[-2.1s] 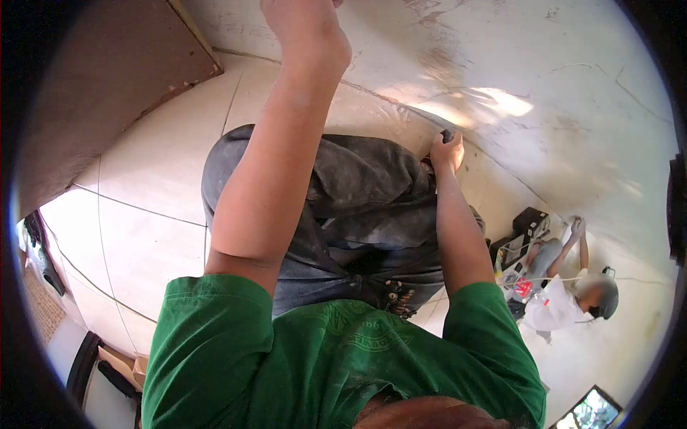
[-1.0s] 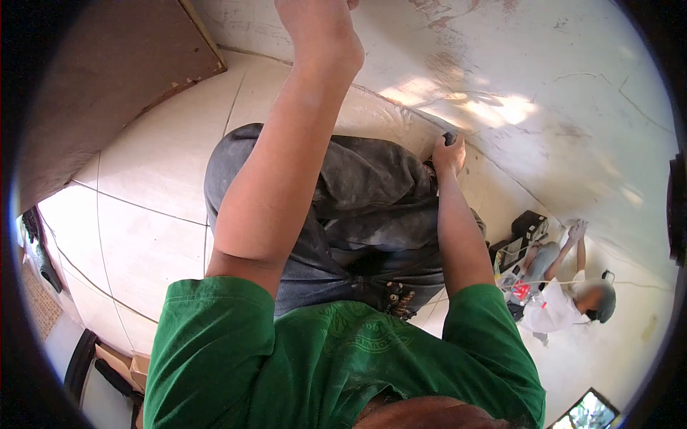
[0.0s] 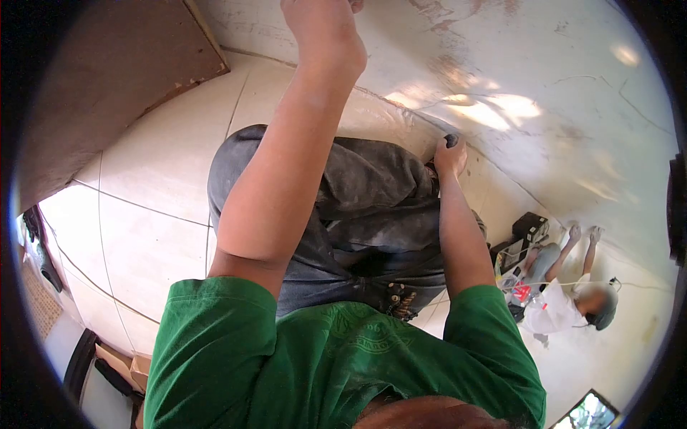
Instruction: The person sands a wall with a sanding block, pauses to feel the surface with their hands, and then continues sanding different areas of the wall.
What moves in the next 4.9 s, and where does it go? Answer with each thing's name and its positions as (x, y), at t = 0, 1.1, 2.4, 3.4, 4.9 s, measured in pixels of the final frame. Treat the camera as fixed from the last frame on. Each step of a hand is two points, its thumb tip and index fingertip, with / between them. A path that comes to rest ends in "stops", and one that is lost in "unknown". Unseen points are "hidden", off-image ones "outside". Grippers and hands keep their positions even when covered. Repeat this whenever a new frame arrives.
reddish-brown sandpaper sanding block: hidden hidden (413, 14) outside (428, 17)
left hand: outside outside (412, 0)/(413, 0) outside (440, 18)/(437, 24)

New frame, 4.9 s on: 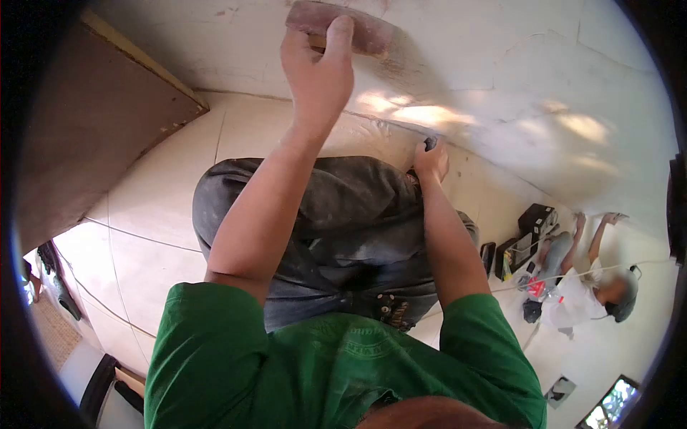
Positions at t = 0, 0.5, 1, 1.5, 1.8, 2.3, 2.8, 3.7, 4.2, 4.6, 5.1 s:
reddish-brown sandpaper sanding block: (341, 28) (372, 57) (387, 64) (353, 32) (389, 61) (355, 27) (323, 18) (356, 36) (385, 54) (389, 55) (336, 18)
left hand: (352, 25)/(355, 31) (370, 53)/(375, 60) (386, 58)/(390, 62) (353, 27)/(357, 31) (389, 57)/(388, 61) (357, 21)/(363, 26) (322, 9)/(331, 15) (361, 34)/(362, 36) (387, 49)/(387, 52) (381, 54)/(382, 60) (351, 17)/(351, 22)

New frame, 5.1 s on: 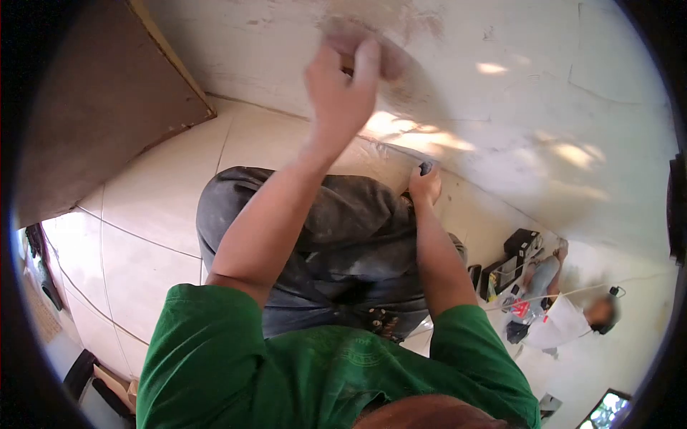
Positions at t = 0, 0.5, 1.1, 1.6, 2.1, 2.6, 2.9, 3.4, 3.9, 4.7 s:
reddish-brown sandpaper sanding block: (365, 47) (371, 60) (376, 57) (384, 75) (389, 73) (375, 57) (378, 55) (388, 76) (386, 58) (376, 60)
left hand: (379, 49)/(376, 52) (385, 63)/(378, 69) (391, 58)/(383, 67) (392, 76)/(383, 79) (396, 77)/(392, 68) (392, 69)/(383, 68) (392, 71)/(384, 70) (395, 85)/(385, 83) (400, 73)/(391, 66) (392, 73)/(385, 67)

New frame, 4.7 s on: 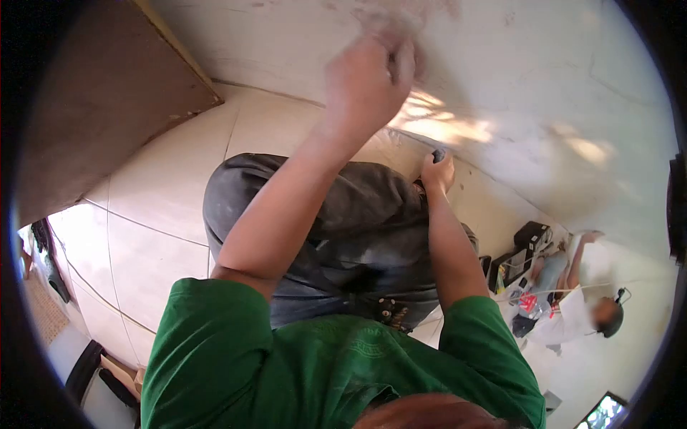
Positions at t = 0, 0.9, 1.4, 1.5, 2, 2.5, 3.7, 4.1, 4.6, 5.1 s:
reddish-brown sandpaper sanding block: (393, 43) (405, 46) (401, 54) (409, 65) (396, 37) (413, 67) (389, 37) (401, 57) (408, 51) (406, 57)
left hand: (409, 56)/(402, 51) (414, 58)/(410, 49) (408, 65)/(400, 54) (412, 74)/(404, 64) (405, 47)/(395, 42) (412, 76)/(404, 71) (405, 50)/(392, 43) (404, 67)/(397, 60) (416, 64)/(405, 58) (411, 67)/(400, 61)

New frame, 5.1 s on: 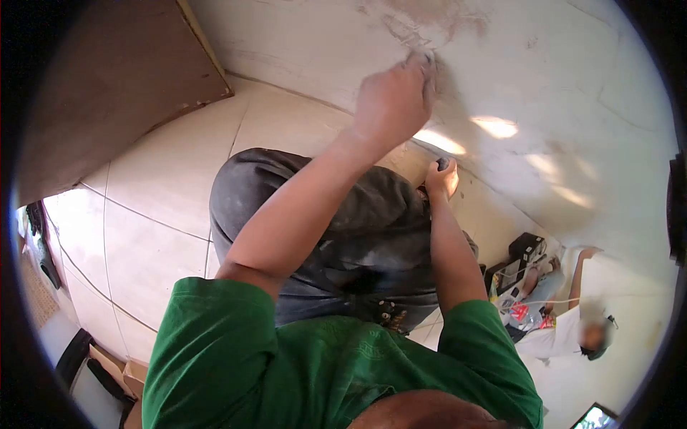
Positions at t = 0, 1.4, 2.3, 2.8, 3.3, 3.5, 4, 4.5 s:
reddish-brown sandpaper sanding block: (426, 68) (426, 76) (420, 54) (427, 67) (410, 45) (425, 61) (422, 64) (422, 54)
left hand: (431, 79)/(419, 71) (430, 87)/(419, 81) (429, 69)/(426, 57) (425, 82)/(420, 76) (421, 60)/(416, 50) (433, 72)/(424, 62) stops

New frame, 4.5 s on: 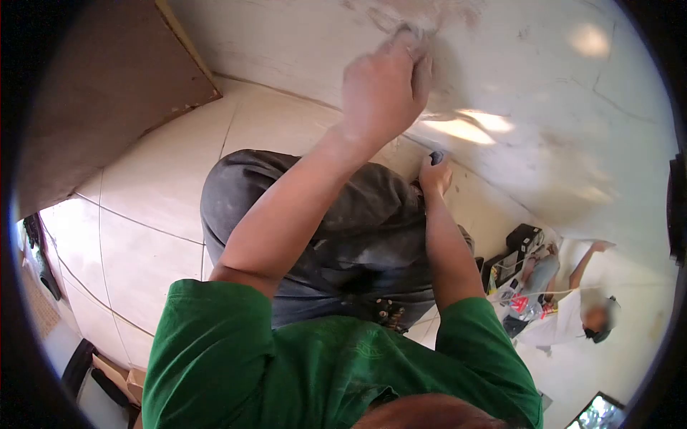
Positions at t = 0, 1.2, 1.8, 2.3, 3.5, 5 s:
reddish-brown sandpaper sanding block: (414, 46) (415, 63) (415, 58) (436, 106) (396, 214) (390, 238)
left hand: (421, 65)/(412, 55) (412, 75)/(405, 69) (420, 69)/(412, 60) (438, 111)/(423, 109) (403, 219)/(402, 207) (392, 244)/(392, 230)
right hand: (429, 157)/(444, 155) (430, 157)/(441, 154) (433, 158)/(441, 155) (427, 157)/(443, 152) (431, 212)/(398, 198) (406, 244)/(376, 232)

